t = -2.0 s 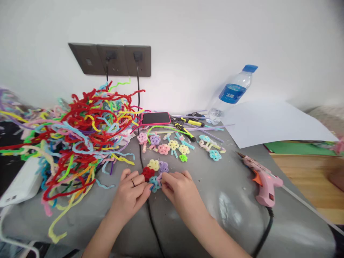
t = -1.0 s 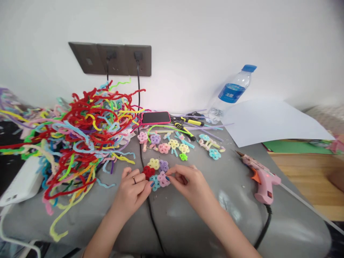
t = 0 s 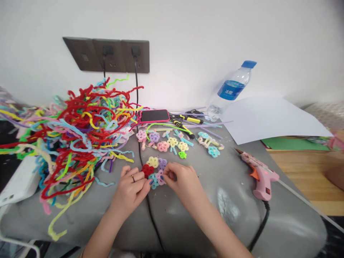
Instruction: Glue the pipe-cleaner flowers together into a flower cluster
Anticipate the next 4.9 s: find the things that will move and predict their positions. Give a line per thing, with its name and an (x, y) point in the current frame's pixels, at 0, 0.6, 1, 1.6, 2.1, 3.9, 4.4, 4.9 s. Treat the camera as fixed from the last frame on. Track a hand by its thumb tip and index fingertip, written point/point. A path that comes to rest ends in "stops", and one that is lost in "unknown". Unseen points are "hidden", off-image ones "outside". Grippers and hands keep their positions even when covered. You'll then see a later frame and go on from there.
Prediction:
multicolored pipe-cleaner flower cluster: (155, 172) (156, 171) (156, 172) (156, 174) (156, 174) (168, 187) stops
left hand: (148, 178)/(147, 190) (146, 177)/(145, 191) (144, 176)/(148, 184) (160, 157)/(166, 154) (161, 159)/(162, 163) (161, 168)/(162, 171) stops
right hand: (167, 174)/(165, 178) (176, 175)/(174, 179) (185, 173)/(184, 178) (246, 164)/(272, 186) (178, 180)/(175, 179) (254, 182)/(260, 192) unknown

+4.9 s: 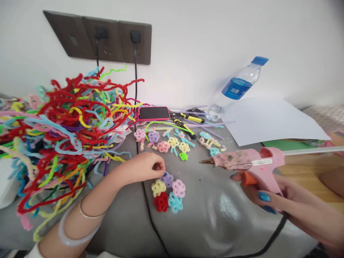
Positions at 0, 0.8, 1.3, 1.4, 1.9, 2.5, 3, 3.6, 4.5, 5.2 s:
pink hot glue gun: hidden (193, 162) (192, 162) (192, 162) (196, 160) (198, 161) (243, 153) (274, 173) (259, 171) (259, 171)

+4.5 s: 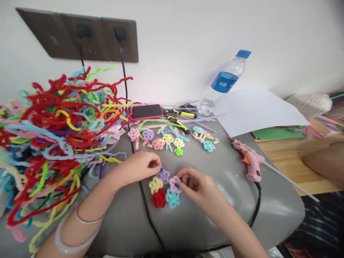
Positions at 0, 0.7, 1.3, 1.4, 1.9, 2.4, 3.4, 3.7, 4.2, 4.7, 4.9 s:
right hand: (177, 181)/(177, 181) (177, 180)/(179, 183) (175, 179)/(176, 179) (175, 179)/(176, 180) (176, 179)/(177, 182) (176, 183)/(175, 182) (174, 182)/(172, 187) (174, 182)/(173, 188) (173, 180)/(172, 182) stops

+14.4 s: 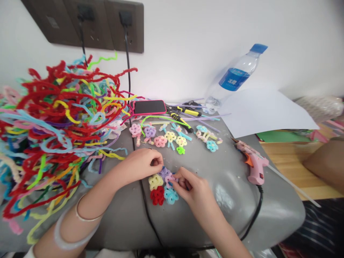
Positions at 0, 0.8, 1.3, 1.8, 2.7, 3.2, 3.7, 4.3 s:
right hand: (173, 178)/(178, 187) (174, 179)/(178, 187) (173, 178)/(177, 187) (173, 180)/(178, 186) (173, 181)/(177, 187) (173, 180)/(177, 186) (173, 180)/(177, 185) (188, 166)/(186, 166)

